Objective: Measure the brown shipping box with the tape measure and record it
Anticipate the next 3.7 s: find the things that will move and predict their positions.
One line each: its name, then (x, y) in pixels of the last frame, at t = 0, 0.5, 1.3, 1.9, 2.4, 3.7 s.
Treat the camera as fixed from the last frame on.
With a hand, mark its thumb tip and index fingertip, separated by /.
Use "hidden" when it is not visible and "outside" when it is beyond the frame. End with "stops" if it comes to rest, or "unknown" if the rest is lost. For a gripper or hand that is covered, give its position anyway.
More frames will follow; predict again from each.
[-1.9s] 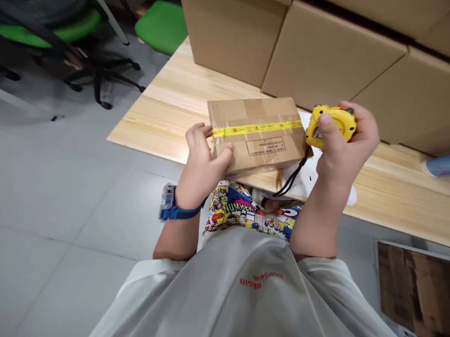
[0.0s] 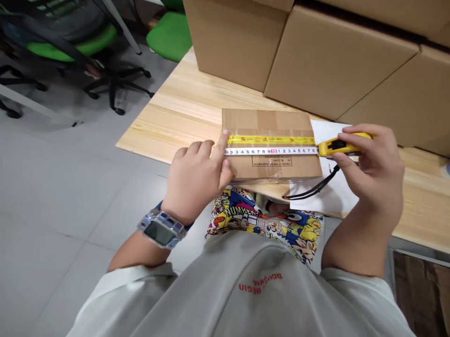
brown SF Express shipping box: (271, 145) (271, 147) (271, 148) (275, 152) (275, 151) (260, 155)
yellow tape measure: (345, 144) (348, 146) (323, 148) (242, 140) (240, 140) (279, 113)
left hand: (226, 161)/(226, 131) (224, 160)/(224, 131) (229, 161)/(228, 130) (232, 156)/(233, 134) (233, 158)/(224, 125) (234, 171)/(240, 137)
right hand: (329, 157)/(341, 134) (333, 157)/(347, 137) (312, 159)/(310, 148) (237, 145)/(223, 143) (237, 144)/(222, 140) (266, 109)/(269, 106)

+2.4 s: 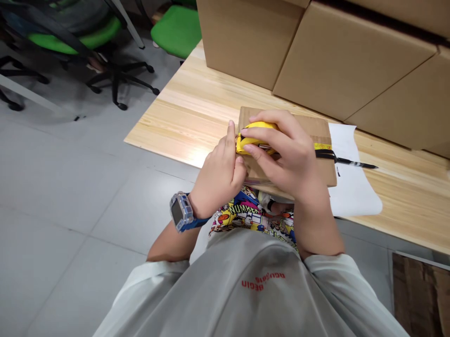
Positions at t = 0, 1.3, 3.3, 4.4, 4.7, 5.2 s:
brown SF Express shipping box: (287, 150) (271, 153) (286, 161) (277, 166) (279, 160) (276, 160)
yellow tape measure: (257, 138) (292, 112) hidden (285, 120) (316, 114) (344, 124)
left hand: (247, 155)/(234, 123) (246, 168)/(251, 135) (259, 141)/(263, 117) (261, 139)/(265, 115) (258, 134)/(259, 111) (246, 142)/(234, 138)
right hand: (252, 142)/(238, 138) (279, 107)/(281, 105) unknown

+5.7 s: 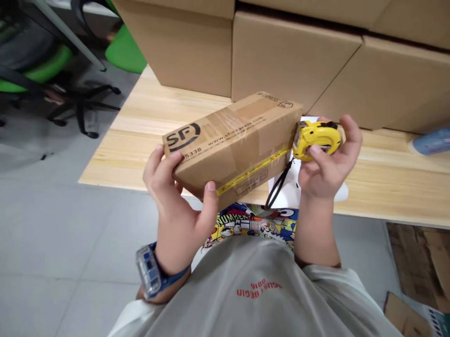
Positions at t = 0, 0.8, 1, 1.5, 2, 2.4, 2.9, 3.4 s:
brown SF Express shipping box: (233, 148) (239, 151) (241, 154) (227, 178) (227, 170) (238, 166) (254, 165) (257, 165)
yellow tape measure: (318, 139) (317, 153) (352, 143) (188, 136) (195, 139) (251, 137) (363, 148) (331, 143)
left hand: (214, 188)/(179, 151) (197, 177)/(193, 166) (197, 175)/(188, 157) (198, 177)/(158, 137) (191, 180)/(182, 137) (190, 179)/(184, 140) (190, 175)/(189, 138) (192, 177)/(187, 138)
right hand: (309, 150)/(347, 118) (312, 164)/(335, 137) (346, 155)/(388, 126) (200, 149)/(155, 141) (200, 153)/(172, 145) (252, 151)/(232, 133) (342, 150)/(373, 125) (323, 154)/(337, 123)

